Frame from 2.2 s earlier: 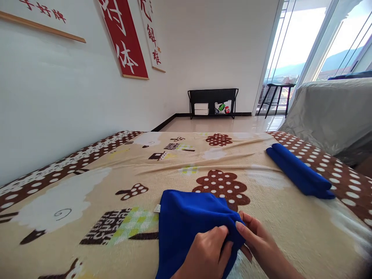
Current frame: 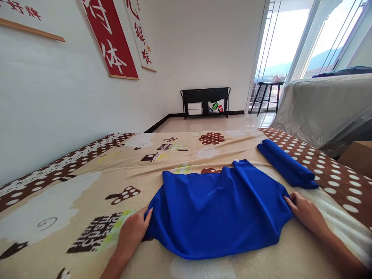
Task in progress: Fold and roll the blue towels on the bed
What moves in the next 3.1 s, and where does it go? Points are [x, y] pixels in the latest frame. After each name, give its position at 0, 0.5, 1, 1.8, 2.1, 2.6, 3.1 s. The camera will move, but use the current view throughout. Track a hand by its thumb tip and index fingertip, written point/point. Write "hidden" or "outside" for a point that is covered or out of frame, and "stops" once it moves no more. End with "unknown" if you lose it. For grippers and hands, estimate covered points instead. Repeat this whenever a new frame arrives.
blue towel: [218, 211] [215, 218] [212, 225] [211, 209] [209, 210] [214, 221] [214, 221]

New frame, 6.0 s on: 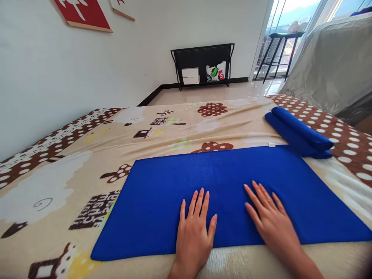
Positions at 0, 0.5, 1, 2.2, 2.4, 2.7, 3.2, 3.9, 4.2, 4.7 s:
left hand: [214, 217]/[211, 193] [189, 220]/[185, 196] [153, 216]/[150, 193] [148, 169]/[140, 160] [145, 170]/[137, 161] [150, 169]/[144, 159] [213, 164]/[212, 153] [210, 166]/[208, 153] [199, 167]/[199, 154] [178, 168]/[179, 157]

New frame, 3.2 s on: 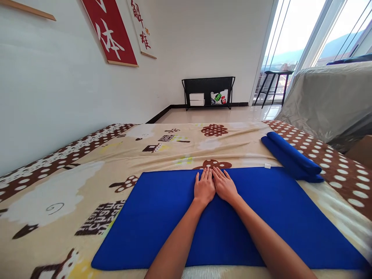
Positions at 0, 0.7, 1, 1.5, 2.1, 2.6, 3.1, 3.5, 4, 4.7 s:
left hand: [213, 181]/[212, 170] [210, 183]/[209, 170] [200, 183]/[200, 171] [181, 183]/[182, 172] [153, 182]/[153, 173] [149, 182]/[146, 173] [215, 181]/[213, 170] [191, 180]/[192, 170] [153, 179]/[151, 169] [169, 205]/[171, 189]
right hand: [212, 181]/[209, 171] [219, 182]/[218, 171] [229, 182]/[227, 171] [250, 181]/[247, 170] [270, 179]/[268, 168] [273, 178]/[276, 168] [212, 183]/[210, 173] [240, 180]/[238, 169] [275, 176]/[274, 166] [267, 201]/[261, 184]

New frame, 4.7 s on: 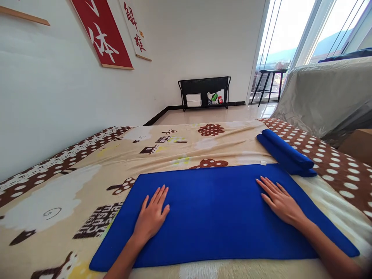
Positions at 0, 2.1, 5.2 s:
blue towel: [215, 211] [215, 211] [207, 165]
left hand: [167, 204]/[169, 188] [161, 226]/[163, 204] [101, 71]/[93, 77]
right hand: [263, 196]/[257, 180] [260, 217]/[254, 194] [371, 70]/[342, 73]

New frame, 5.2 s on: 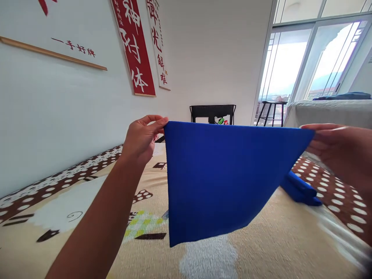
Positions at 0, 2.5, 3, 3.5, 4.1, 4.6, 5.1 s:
blue towel: [224, 177] [228, 237] [224, 227] [225, 226] [226, 230] [226, 238] [226, 238]
left hand: [171, 120]/[163, 121] [168, 242]/[171, 244] [201, 185]/[199, 182] [198, 185]/[196, 184] [199, 181]/[197, 179] [217, 194]/[217, 184] [207, 189]/[207, 180]
right hand: [318, 129]/[305, 128] [293, 251]/[288, 240] [242, 187]/[244, 186] [243, 185]/[245, 185] [244, 182]/[247, 183] [225, 195]/[223, 184] [231, 191]/[232, 182]

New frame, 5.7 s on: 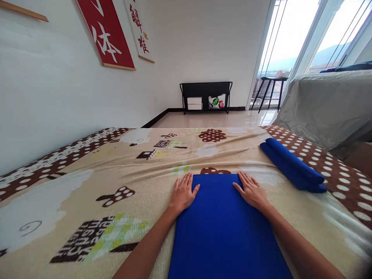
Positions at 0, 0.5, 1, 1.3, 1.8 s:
left hand: [198, 186]/[193, 174] [216, 186]/[214, 175] [210, 190]/[207, 176] [204, 209]/[202, 192] [217, 275]/[219, 243]
right hand: [236, 184]/[239, 173] [216, 188]/[215, 176] [228, 191]/[228, 178] [238, 207]/[238, 190] [232, 271]/[230, 242]

